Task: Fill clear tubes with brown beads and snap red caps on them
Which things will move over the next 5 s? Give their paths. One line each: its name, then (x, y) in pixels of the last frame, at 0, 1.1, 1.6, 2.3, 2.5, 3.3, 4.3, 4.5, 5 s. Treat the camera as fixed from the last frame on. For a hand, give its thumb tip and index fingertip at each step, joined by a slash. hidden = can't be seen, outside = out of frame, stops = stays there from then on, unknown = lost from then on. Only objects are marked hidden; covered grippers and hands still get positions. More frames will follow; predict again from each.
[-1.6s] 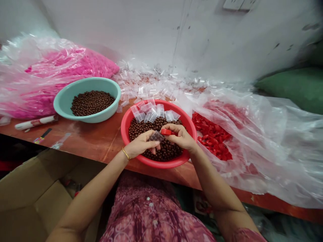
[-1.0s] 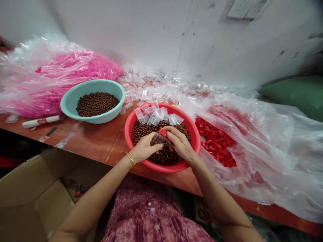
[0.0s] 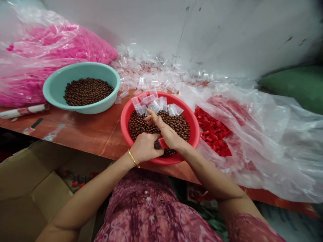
clear plastic tube: (153, 108) (153, 108) (157, 116) (162, 127) (163, 121) (158, 129) stops
red cap: hidden (218, 120) (197, 120) (196, 120) (198, 118) (189, 126) (169, 121) (170, 126) (172, 126)
left hand: (160, 148)/(159, 146) (114, 134)/(115, 131) (155, 111)/(152, 111) (158, 131)/(162, 129) (164, 129)/(164, 122) (152, 127)/(154, 128) (163, 138)/(161, 131) (161, 140)/(161, 135) (158, 140)/(159, 134)
right hand: (157, 117)/(144, 110) (212, 121)/(209, 123) (190, 120)/(189, 122) (190, 120)/(190, 123) (194, 118)/(192, 122) (194, 120)/(197, 124) (171, 126)/(166, 120) (165, 132)/(162, 124) (164, 132)/(167, 129)

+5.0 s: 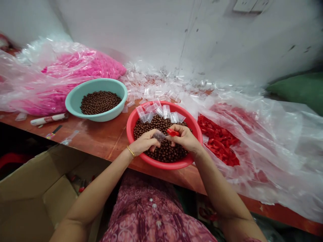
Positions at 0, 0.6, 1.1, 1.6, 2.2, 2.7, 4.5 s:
clear plastic tube: (159, 136) (156, 133) (154, 133) (152, 135) (153, 137) (153, 140) hidden
red cap: (173, 132) (168, 135) (168, 124) (161, 134) (156, 131) (156, 136) hidden
left hand: (160, 145)/(161, 140) (158, 141)/(159, 134) (158, 142)/(159, 135) (159, 141)/(159, 134) (160, 142)/(160, 137) (157, 147)/(157, 145) (99, 164)/(99, 163)
right hand: (165, 137)/(169, 135) (170, 136)/(171, 137) (163, 128)/(161, 127) (162, 138)/(154, 131) (161, 136)/(152, 129) (163, 144)/(153, 131) (217, 141)/(219, 141)

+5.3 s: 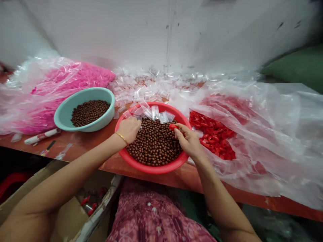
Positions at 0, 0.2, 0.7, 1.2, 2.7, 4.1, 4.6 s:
clear plastic tube: (139, 121) (142, 123) (151, 127) (143, 134) (143, 142) (143, 154) (84, 196)
red cap: (173, 126) (173, 125) (179, 125) (179, 126) (145, 135) (147, 151) (86, 199)
left hand: (137, 127)/(137, 127) (139, 136)/(141, 139) (152, 132)/(152, 125) (147, 139)/(147, 131) (150, 147)/(149, 142) (152, 156)/(146, 158) (90, 192)/(90, 192)
right hand: (174, 130)/(170, 126) (175, 130)/(171, 124) (182, 125)/(175, 124) (173, 132)/(175, 128) (150, 139)/(139, 130) (147, 127)/(130, 123) (207, 145)/(204, 142)

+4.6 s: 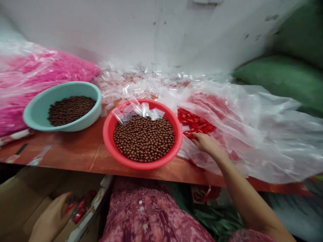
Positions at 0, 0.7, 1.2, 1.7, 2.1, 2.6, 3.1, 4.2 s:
clear plastic tube: hidden (129, 111) (133, 134) (138, 132) (142, 130) (138, 137) (130, 134) (134, 136)
red cap: (190, 135) (168, 119) (172, 123) (172, 123) (167, 120) (164, 122) (161, 123) (152, 129)
left hand: (75, 199)/(75, 199) (128, 118)/(126, 115) (132, 138)/(132, 135) (137, 133)/(138, 136) (145, 135)/(147, 131) (142, 144)/(144, 138) (126, 133)/(128, 136) (142, 143)/(140, 136)
right hand: (193, 139)/(190, 136) (167, 126)/(166, 124) (170, 126)/(169, 124) (172, 125)/(170, 124) (168, 125)/(169, 123) (164, 127)/(163, 125) (162, 128)/(162, 127) (158, 128)/(158, 127)

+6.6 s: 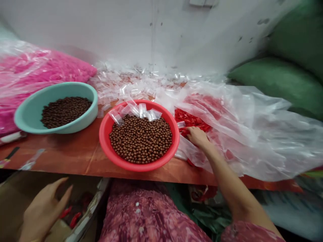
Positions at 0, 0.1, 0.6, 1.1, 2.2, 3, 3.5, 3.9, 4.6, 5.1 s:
clear plastic tube: (150, 116) (150, 116) (150, 116) (144, 124) (132, 134) (127, 137) (124, 139) (130, 140) (127, 139) (127, 141)
red cap: hidden (186, 133) (196, 130) (197, 136) (167, 126) (143, 129) (141, 129) (136, 130) (129, 131) (128, 135)
left hand: (72, 180)/(73, 176) (80, 170)/(80, 166) (139, 116)/(144, 114) (141, 122)/(140, 123) (136, 142)/(137, 133) (136, 144)/(133, 136) (134, 142)/(130, 136) (135, 146)/(134, 138) (134, 143)/(133, 139) (136, 144)/(132, 142)
right hand: (188, 134)/(186, 132) (189, 132)/(188, 132) (195, 127)/(194, 125) (197, 132)/(194, 129) (167, 128)/(162, 128) (144, 128)/(141, 131) (142, 128)/(139, 131) (138, 130)/(133, 130) (136, 136)/(129, 130) (139, 140)/(125, 134)

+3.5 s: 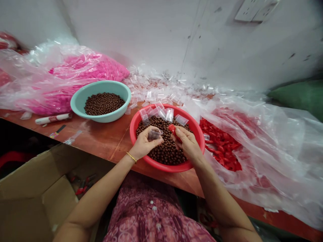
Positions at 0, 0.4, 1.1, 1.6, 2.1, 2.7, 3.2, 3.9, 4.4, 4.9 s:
clear plastic tube: (154, 135) (158, 137) (156, 135) (156, 138) (157, 137) (155, 138) (155, 139) (161, 149) hidden hidden
red cap: (172, 129) (168, 129) (160, 129) (159, 132) (160, 132) (158, 134) (158, 135) (165, 147) hidden hidden
left hand: (165, 140)/(159, 134) (163, 143)/(162, 137) (164, 140)/(161, 137) (165, 142)/(160, 139) (163, 143)/(161, 140) (161, 144)/(158, 143) (159, 145)/(157, 144) (164, 153)/(162, 153) unknown
right hand: (175, 128)/(169, 131) (171, 129)/(163, 129) (167, 135)/(162, 128) (168, 139)/(160, 130) (168, 138)/(160, 129) (166, 142)/(159, 131) (166, 144)/(159, 132) (160, 128)/(150, 118) (202, 132)/(197, 127) (206, 144)/(206, 145)

